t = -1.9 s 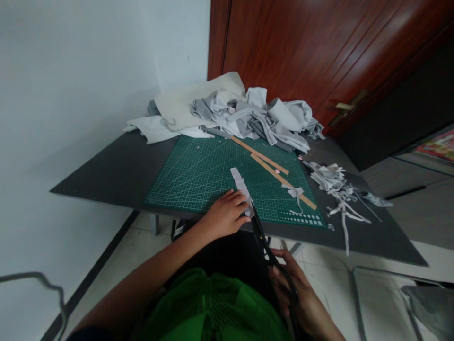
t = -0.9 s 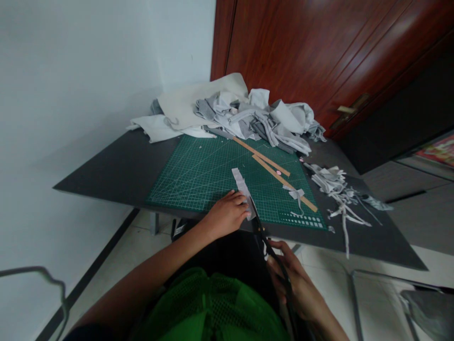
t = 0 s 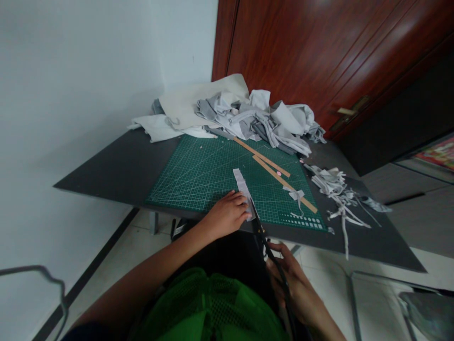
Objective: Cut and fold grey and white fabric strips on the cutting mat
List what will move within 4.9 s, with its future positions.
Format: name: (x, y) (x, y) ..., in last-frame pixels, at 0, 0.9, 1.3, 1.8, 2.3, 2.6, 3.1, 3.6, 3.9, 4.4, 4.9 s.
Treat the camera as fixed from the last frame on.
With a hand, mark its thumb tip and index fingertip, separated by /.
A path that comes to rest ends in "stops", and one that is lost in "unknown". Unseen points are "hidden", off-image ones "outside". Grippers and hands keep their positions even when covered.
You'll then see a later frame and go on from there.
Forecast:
black tailor scissors: (268, 246) (266, 242) (263, 237) (263, 238) (263, 237) (263, 238) (263, 239) (265, 243) (265, 245) (261, 241) (261, 243)
light grey fabric strip: (245, 193) (245, 196) (246, 197) (245, 198) (246, 197) (245, 197) (245, 198) (247, 203) (247, 206) stops
left hand: (249, 216)/(250, 214) (249, 210)/(250, 201) (245, 208)/(246, 197) (246, 208)/(245, 196) (246, 209)/(247, 197) (246, 209)/(247, 200) (247, 209)/(247, 199) (250, 214)/(247, 207) (246, 208)/(248, 197) stops
right hand: (267, 257)/(266, 247) (269, 252)/(266, 245) (263, 247)/(263, 240) (264, 248)/(262, 242) (264, 249)/(262, 242) (265, 249)/(262, 243) (265, 250)/(263, 242) (271, 253)/(267, 247) (270, 256)/(267, 249) (261, 251)/(261, 243) (261, 252)/(260, 244)

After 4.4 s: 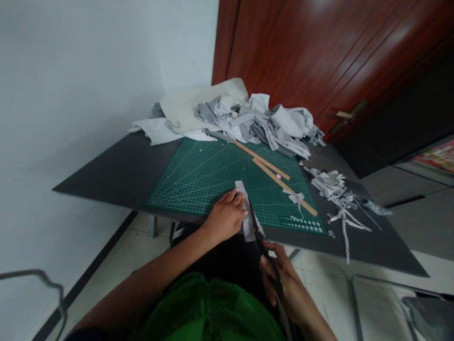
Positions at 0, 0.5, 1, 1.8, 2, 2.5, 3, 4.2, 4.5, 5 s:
black tailor scissors: (261, 245) (261, 247) (261, 248) (262, 246) (262, 244) (259, 241) (259, 240) (277, 253) (293, 238) (268, 263)
thin grey fabric offcut: hidden hidden hidden hidden hidden hidden hidden (264, 213) (280, 213) (284, 211)
left hand: (246, 212)/(245, 200) (247, 213)/(246, 200) (247, 213)/(246, 201) (248, 213)/(246, 201) (247, 212)/(246, 201) (248, 213)/(246, 201) (248, 213)/(248, 201) (245, 211)/(244, 199) (243, 209)/(243, 196) (233, 197)/(236, 184)
right hand: (262, 255)/(261, 247) (261, 256)/(260, 248) (260, 258)/(261, 249) (264, 256)/(263, 249) (263, 252)/(262, 246) (259, 252)/(260, 244) (258, 252)/(259, 244) (290, 268)/(283, 257) (301, 253)/(295, 248) (278, 281)/(272, 270)

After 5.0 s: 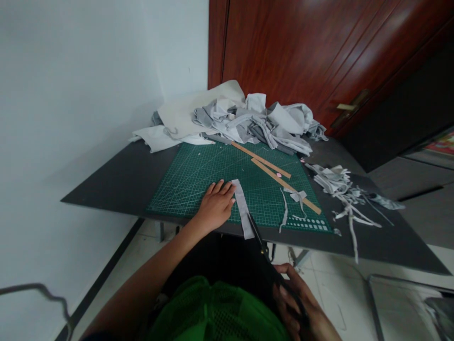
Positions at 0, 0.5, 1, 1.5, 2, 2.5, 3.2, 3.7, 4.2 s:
black tailor scissors: (270, 265) (271, 262) (265, 250) (259, 240) (257, 239) (256, 241) (254, 235) stops
left hand: (232, 199)/(235, 186) (238, 208)/(243, 200) (239, 208)/(241, 202) stops
right hand: (279, 284)/(274, 272) (281, 283)/(274, 269) (271, 263)/(269, 256) (263, 250)/(264, 245) (259, 250)/(260, 245) (257, 251)/(259, 245) (257, 242)/(260, 239) stops

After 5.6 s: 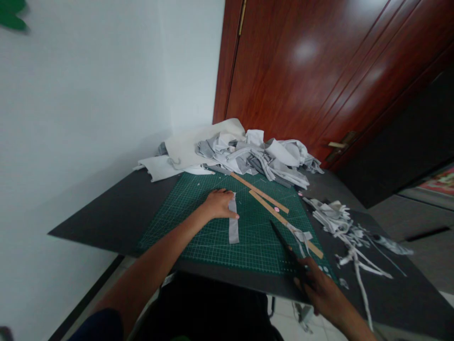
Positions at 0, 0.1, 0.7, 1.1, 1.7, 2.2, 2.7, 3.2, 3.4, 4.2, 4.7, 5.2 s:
black tailor scissors: (292, 255) (292, 254) (295, 188) (291, 197) (289, 201) (294, 200) stops
light grey fabric strip: (233, 219) (232, 215) (230, 211) (230, 211) (226, 216) (230, 215) (242, 217) (244, 215) (242, 216) (233, 219) (236, 229) (241, 223)
left hand: (237, 218)/(233, 203) (235, 216)/(235, 199) (230, 189)/(234, 186) (234, 199)/(236, 187) (238, 198)/(236, 192) (247, 198)/(242, 192) (245, 195)/(241, 190) (241, 192)/(239, 189) (238, 189)/(235, 185) (241, 205)/(246, 196) (250, 224)/(251, 205) (248, 223)/(250, 212)
right hand: (295, 278)/(296, 265) (295, 278)/(295, 265) (299, 205)/(299, 194) (297, 209)/(292, 201) (297, 214)/(290, 206) (250, 213)/(249, 199) (245, 213)/(243, 210) (248, 211)/(246, 211) (252, 211)/(249, 209) (238, 234)/(228, 229) (254, 209)/(252, 206) (261, 203)/(262, 208)

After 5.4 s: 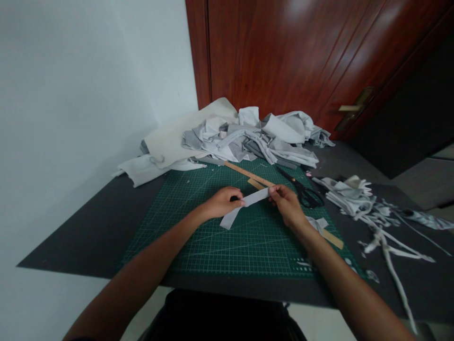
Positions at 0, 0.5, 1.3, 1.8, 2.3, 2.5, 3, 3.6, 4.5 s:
light grey fabric strip: (243, 203) (258, 192) (251, 204) (251, 202) (252, 203) (252, 203) (251, 203) (254, 201) (254, 193)
left hand: (245, 204)/(243, 205) (243, 189)/(241, 191) (249, 200)/(248, 195) (248, 195)/(248, 190) (259, 201)/(251, 202) (258, 201)/(249, 202) (258, 203)/(251, 202) (252, 191)/(252, 199) (247, 194)/(243, 188)
right hand: (268, 186)/(270, 193) (284, 179)/(286, 186) (249, 213)/(244, 216) (251, 207)/(250, 209) (255, 203)/(259, 191) (253, 202)/(261, 195) (251, 205)/(257, 199) (263, 193)/(266, 195) (268, 190)/(273, 188)

